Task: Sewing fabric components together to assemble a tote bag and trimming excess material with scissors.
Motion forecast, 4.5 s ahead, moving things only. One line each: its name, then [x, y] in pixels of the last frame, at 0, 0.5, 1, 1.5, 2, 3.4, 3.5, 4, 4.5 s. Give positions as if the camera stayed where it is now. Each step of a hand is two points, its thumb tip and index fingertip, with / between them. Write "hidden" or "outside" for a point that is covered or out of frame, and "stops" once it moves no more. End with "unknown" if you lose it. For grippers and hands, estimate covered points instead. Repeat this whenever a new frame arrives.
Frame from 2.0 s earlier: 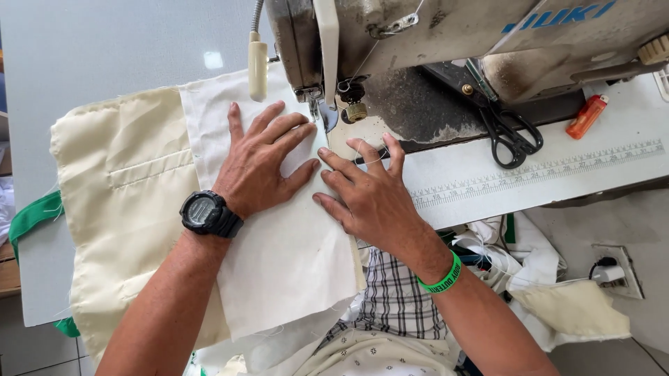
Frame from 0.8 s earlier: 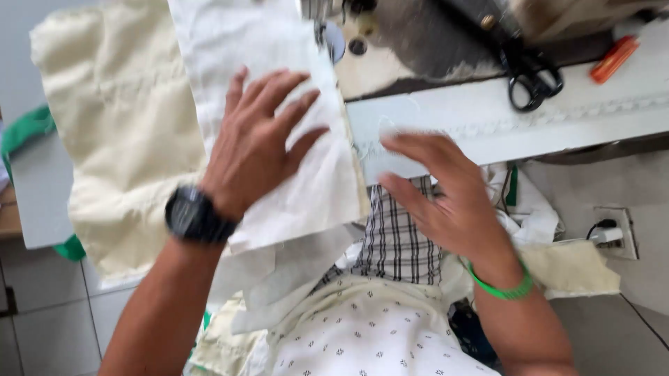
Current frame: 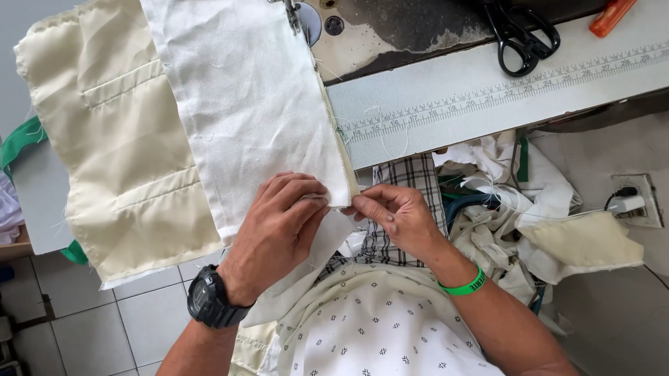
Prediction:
white and cream tote bag with green handles: [186, 127] [187, 124] [184, 125] [171, 125] [165, 107] [146, 26] [146, 22] outside outside
left hand: [327, 207]/[326, 203] [337, 206]/[341, 204] [337, 206]/[341, 200] [327, 173]/[324, 154] [304, 159]/[318, 127] [282, 77]/[292, 59] [281, 74]/[292, 55] [276, 55]/[286, 34] [291, 61]/[286, 35]
right hand: [354, 203]/[350, 206] [355, 200]/[351, 200] [356, 200]/[354, 204] [346, 194]/[337, 192] [327, 191]/[322, 190] [316, 109]/[301, 108] [323, 102]/[301, 102] [316, 83]/[298, 83] [309, 63]/[296, 66]

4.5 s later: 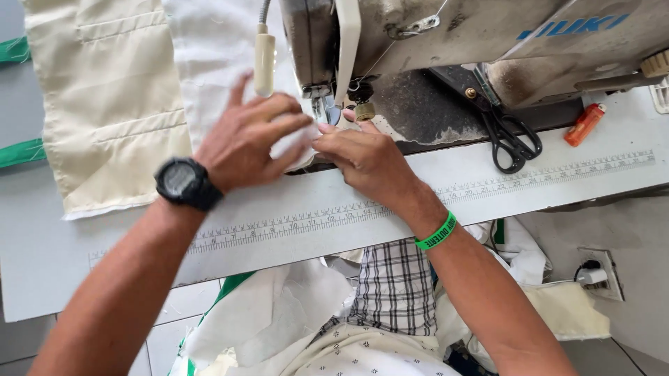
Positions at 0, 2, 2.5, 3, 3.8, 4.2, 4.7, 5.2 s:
white and cream tote bag with green handles: [178, 68] [166, 43] [167, 41] [171, 37] [224, 247] [214, 243] [209, 242] [205, 230]
left hand: [313, 146]/[310, 123] [303, 111]/[304, 97] [304, 111]/[306, 94] [261, 82]/[263, 75] [320, 246]/[309, 195] [329, 205]/[325, 157] [331, 213]/[326, 172] [332, 213]/[327, 173]
right hand: [328, 149]/[317, 152] [416, 258]/[398, 219] unknown

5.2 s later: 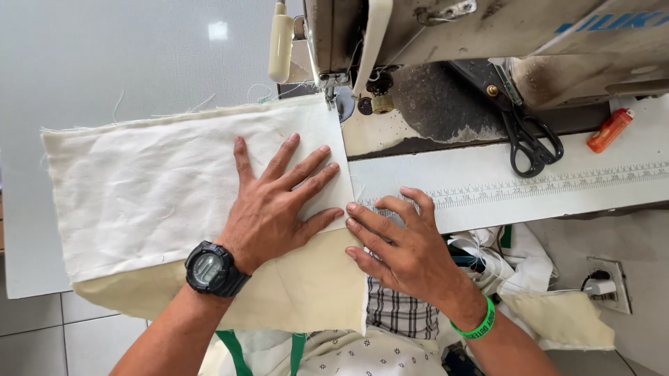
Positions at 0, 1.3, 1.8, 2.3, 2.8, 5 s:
white and cream tote bag with green handles: [207, 221] [196, 156] [197, 156] [191, 146] [191, 131] [98, 128]
left hand: [340, 211]/[336, 168] [323, 129]/[318, 89] [325, 157]/[328, 144] [329, 166]/[327, 142] [328, 149]/[328, 123] [253, 99]/[232, 37]
right hand: [345, 250]/[351, 223] [328, 167]/[331, 135] [332, 207]/[333, 185] [327, 219]/[333, 193] [328, 202]/[332, 174] unknown

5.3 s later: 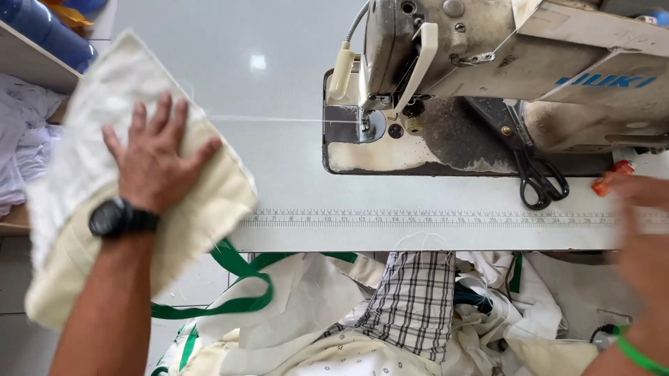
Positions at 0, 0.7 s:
white and cream tote bag with green handles: [136, 183] [186, 279]
black tailor scissors: [522, 149] [461, 251]
left hand: [218, 140]/[184, 100] [257, 243]/[214, 199]
right hand: [622, 204]/[613, 189] [473, 273]/[472, 250]

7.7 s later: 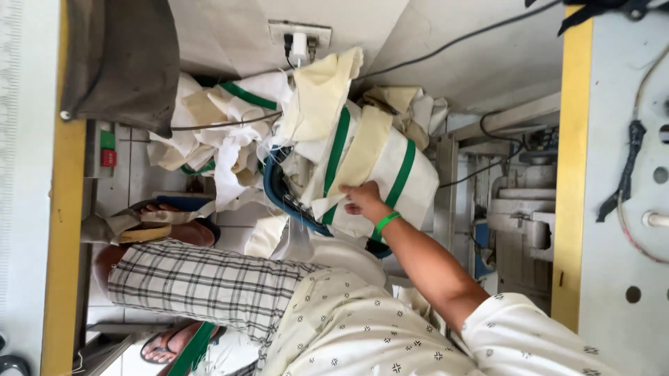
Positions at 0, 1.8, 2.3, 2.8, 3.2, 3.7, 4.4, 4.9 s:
cream tote bag with green handles: [366, 172] outside hidden outside outside outside outside outside

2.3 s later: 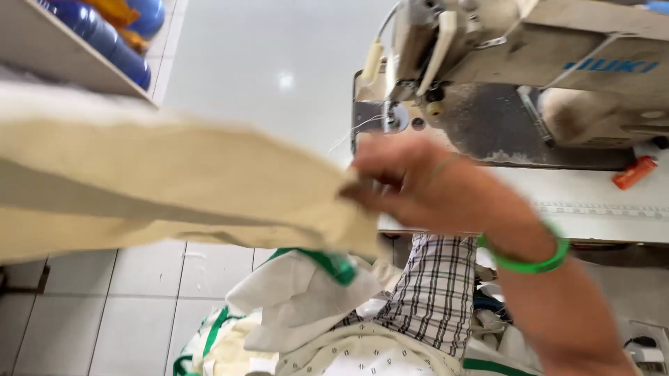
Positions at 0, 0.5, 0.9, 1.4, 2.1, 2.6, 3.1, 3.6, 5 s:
black tailor scissors: [456, 185] [445, 179] [440, 176] [503, 166] stops
cream tote bag with green handles: [157, 188] [196, 164] [264, 175] [245, 161] [248, 160] [271, 214] [315, 191] [300, 189] [298, 135]
right hand: [341, 194]/[337, 192] [215, 111]/[200, 80] [427, 189]/[433, 163] [483, 162]/[493, 141] [457, 274]/[441, 263] [460, 284]/[451, 252] [391, 187]/[407, 159] [380, 291]/[405, 265] [407, 281]/[409, 268]

